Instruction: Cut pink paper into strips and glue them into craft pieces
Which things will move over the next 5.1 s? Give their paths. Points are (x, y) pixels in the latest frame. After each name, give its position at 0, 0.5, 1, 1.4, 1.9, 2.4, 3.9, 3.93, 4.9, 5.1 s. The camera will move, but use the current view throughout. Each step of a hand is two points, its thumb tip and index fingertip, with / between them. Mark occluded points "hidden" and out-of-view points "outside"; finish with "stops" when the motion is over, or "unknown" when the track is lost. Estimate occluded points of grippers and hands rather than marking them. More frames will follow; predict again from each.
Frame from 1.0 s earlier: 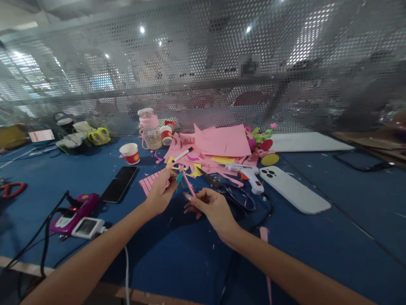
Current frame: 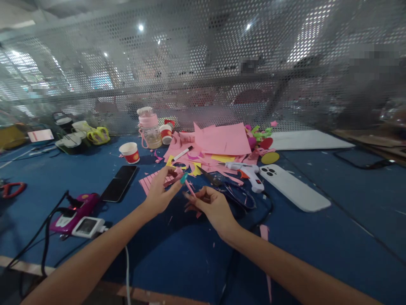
pink paper stick with wound strip: (190, 188) (189, 190) (189, 191) (189, 192) (189, 194) (188, 193) (193, 184) (193, 184) (197, 182) (196, 182)
left hand: (181, 179)/(179, 174) (181, 178)/(177, 173) (181, 179)/(178, 172) (184, 187)/(180, 160) (182, 187)/(179, 161) (182, 184)/(179, 164) (183, 177)/(181, 181) (183, 177)/(181, 181) (185, 181)/(186, 173) (188, 182)/(187, 167)
right hand: (186, 195)/(198, 199) (185, 196)/(197, 201) (185, 198)/(197, 202) (186, 199)/(198, 202) (187, 201)/(198, 203) (186, 202)/(199, 203) (191, 194)/(199, 197) stops

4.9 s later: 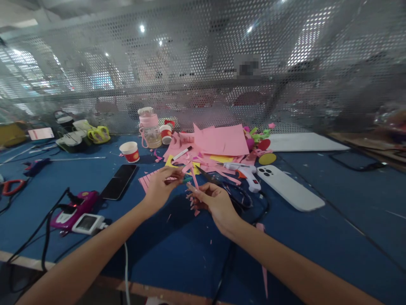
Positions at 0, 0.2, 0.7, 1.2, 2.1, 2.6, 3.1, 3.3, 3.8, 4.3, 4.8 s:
pink paper stick with wound strip: (195, 181) (195, 181) (192, 185) (189, 187) (188, 185) (184, 186) (179, 183) (179, 183) (180, 187) (181, 189) (181, 190)
white hot glue gun: (247, 173) (247, 173) (247, 173) (247, 173) (247, 173) (247, 173) (244, 170) (245, 171) (251, 147) (215, 166) (210, 169)
left hand: (184, 180)/(185, 172) (187, 181)/(186, 166) (188, 183)/(185, 166) (192, 184)/(185, 166) (191, 183)/(187, 175) (187, 179)/(177, 171) (181, 174)/(172, 164) (181, 174)/(172, 163) (182, 176)/(175, 164) (187, 179)/(178, 166) (186, 179)/(178, 166)
right hand: (192, 190)/(198, 193) (192, 190)/(198, 193) (188, 192)/(195, 195) (185, 194)/(192, 197) (183, 193)/(189, 196) (179, 203)/(184, 196) (234, 175)/(259, 169) (235, 175)/(252, 171) (241, 157)/(254, 152) (213, 176)/(223, 171) (214, 180)/(218, 171)

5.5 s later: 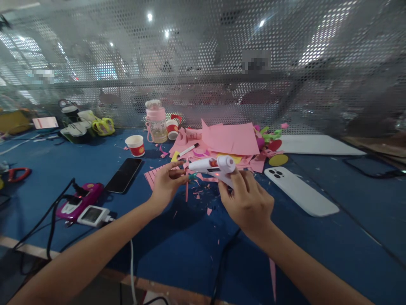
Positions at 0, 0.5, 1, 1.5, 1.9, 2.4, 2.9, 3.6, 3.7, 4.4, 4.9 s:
pink paper stick with wound strip: (187, 186) (186, 187) (186, 186) (185, 182) (187, 182) (191, 181) (215, 170) (212, 174) (211, 174) (198, 178) (195, 181)
white hot glue gun: (218, 166) (215, 167) (216, 168) (260, 157) (256, 166) (261, 172) stops
left hand: (194, 176)/(186, 163) (194, 176)/(186, 163) (193, 175)/(185, 162) (189, 171)/(182, 161) (190, 169)/(185, 162) (192, 173)/(185, 163) (172, 165)/(176, 154) (180, 164)/(178, 155) (183, 168)/(177, 150) (199, 176)/(198, 179) (198, 182)/(197, 183)
right hand: (224, 177)/(227, 162) (225, 178)/(225, 161) (225, 179)/(225, 169) (251, 166)/(267, 163) (247, 171)/(260, 171) (204, 182)/(203, 184) (212, 177)/(211, 187) (208, 181)/(209, 189) (208, 181)/(208, 190) (197, 190)/(198, 201) (192, 195)/(193, 204)

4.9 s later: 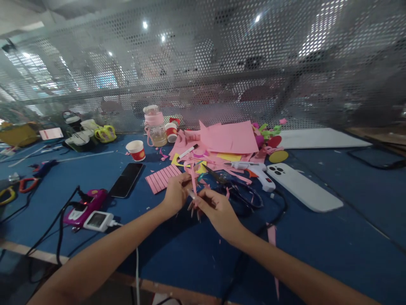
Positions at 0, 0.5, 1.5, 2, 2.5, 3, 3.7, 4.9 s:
left hand: (198, 184)/(197, 185) (194, 173)/(195, 179) (191, 178)/(194, 169) (194, 177)/(192, 168) (196, 180)/(193, 169) (195, 179)/(189, 166) (195, 180)/(189, 164) (198, 182)/(199, 174)
right hand: (192, 196)/(194, 205) (191, 198)/(194, 207) (192, 197)/(195, 208) (196, 190)/(200, 199) (193, 193)/(198, 202) (193, 193)/(198, 202) (190, 197)/(197, 208) (190, 195)/(194, 205)

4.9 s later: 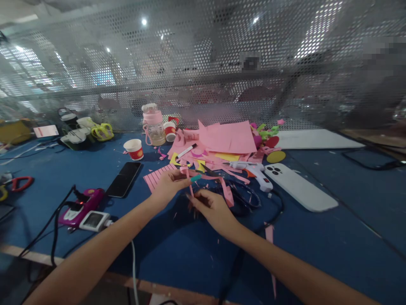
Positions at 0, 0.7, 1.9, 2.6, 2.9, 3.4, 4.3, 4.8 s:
left hand: (197, 182)/(198, 174) (186, 169)/(187, 165) (187, 172)/(187, 158) (190, 174)/(189, 162) (192, 179)/(188, 167) (192, 179)/(187, 178) (194, 181)/(189, 175) (195, 186)/(191, 171)

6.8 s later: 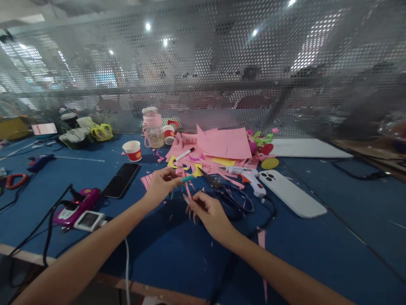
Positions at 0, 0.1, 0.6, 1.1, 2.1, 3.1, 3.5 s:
left hand: (188, 180)/(179, 180) (189, 179)/(182, 179) (190, 177)/(186, 181) (192, 179)/(186, 182) (189, 185)/(187, 181) (194, 188)/(187, 175) (191, 185)/(182, 169)

